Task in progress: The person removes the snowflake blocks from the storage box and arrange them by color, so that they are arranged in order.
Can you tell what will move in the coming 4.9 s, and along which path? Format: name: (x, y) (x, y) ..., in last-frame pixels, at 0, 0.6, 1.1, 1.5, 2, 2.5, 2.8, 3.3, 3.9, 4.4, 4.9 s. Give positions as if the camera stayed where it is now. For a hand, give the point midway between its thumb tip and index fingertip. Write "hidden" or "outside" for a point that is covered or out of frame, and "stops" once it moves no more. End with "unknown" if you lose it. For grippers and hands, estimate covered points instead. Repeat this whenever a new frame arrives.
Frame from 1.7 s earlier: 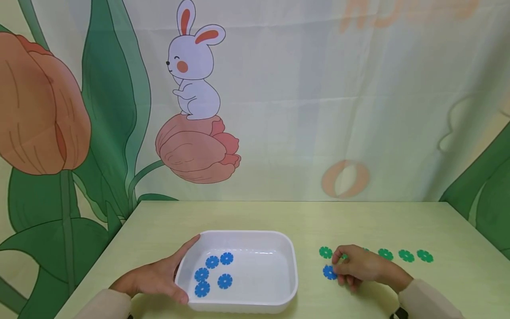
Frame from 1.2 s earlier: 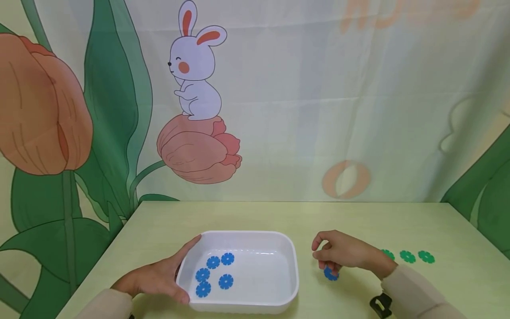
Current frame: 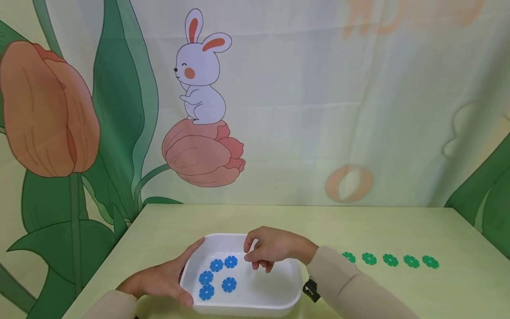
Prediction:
blue snowflake block: (229, 284) (229, 284) (229, 284) (228, 286) (231, 284) (228, 282) (227, 277) (233, 267) (248, 262) (261, 260) (280, 256)
right hand: (246, 250) (231, 253) (229, 264) (229, 274) (234, 273) (233, 270) (232, 265) (238, 256) (252, 252) (264, 249) (280, 246)

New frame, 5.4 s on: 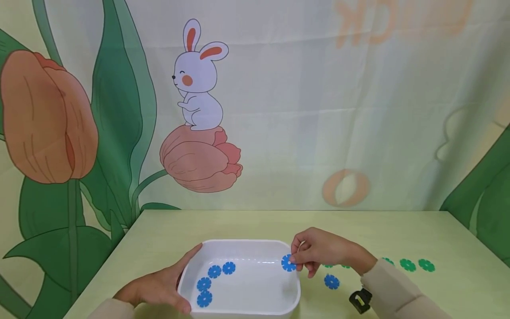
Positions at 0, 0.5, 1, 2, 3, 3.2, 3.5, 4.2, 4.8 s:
blue snowflake block: (289, 262) (300, 264) (313, 265) (345, 274) (354, 285) stops
right hand: (289, 252) (299, 252) (312, 253) (341, 263) (350, 273) (350, 274) (350, 273) (337, 258) (292, 243)

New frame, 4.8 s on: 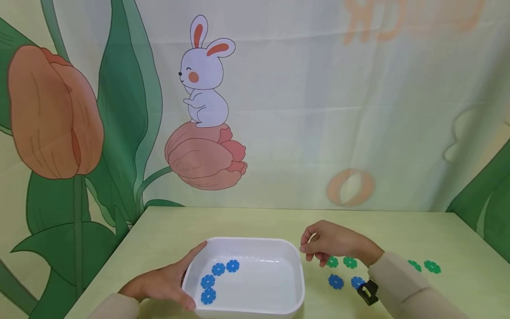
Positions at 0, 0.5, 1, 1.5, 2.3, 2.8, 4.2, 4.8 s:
blue snowflake block: (208, 296) (208, 296) (208, 296) (208, 296) (208, 296) (208, 296) (221, 276) (244, 263)
right hand: (297, 242) (275, 238) (252, 241) (228, 253) (219, 276) (211, 283) (228, 265) (249, 254)

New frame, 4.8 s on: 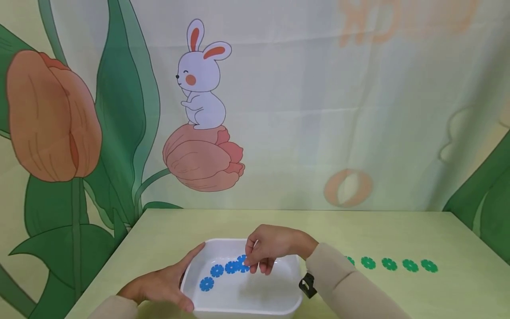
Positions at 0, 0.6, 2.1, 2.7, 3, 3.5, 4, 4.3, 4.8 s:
blue snowflake block: (243, 263) (270, 260) (333, 261) (355, 267) (366, 272) (380, 280) (379, 285) stops
right hand: (248, 254) (273, 251) (331, 252) (350, 258) (361, 263) (374, 270) stops

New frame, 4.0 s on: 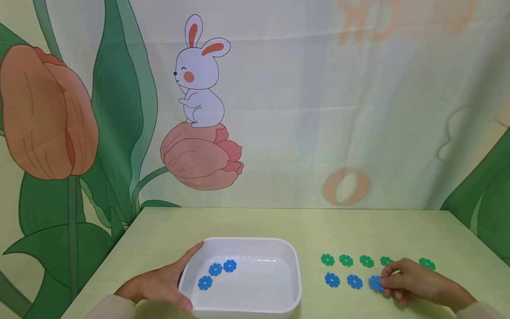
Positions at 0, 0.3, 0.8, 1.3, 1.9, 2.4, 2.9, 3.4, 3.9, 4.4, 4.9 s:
right hand: (371, 273) (370, 273) (373, 272) (354, 258) (311, 241) (281, 235) (253, 232) (229, 243) (216, 258) (210, 271) (212, 276)

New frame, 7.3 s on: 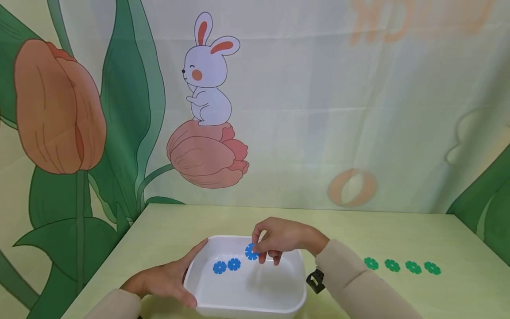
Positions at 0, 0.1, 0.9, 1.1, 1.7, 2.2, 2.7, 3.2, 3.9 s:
blue snowflake block: (252, 252) (255, 250) (285, 245) (290, 244) (303, 247) (314, 251) (324, 253) (334, 255) (347, 258)
right hand: (254, 243) (256, 241) (285, 236) (288, 235) (301, 237) (310, 241) (319, 243) (329, 245) (340, 247)

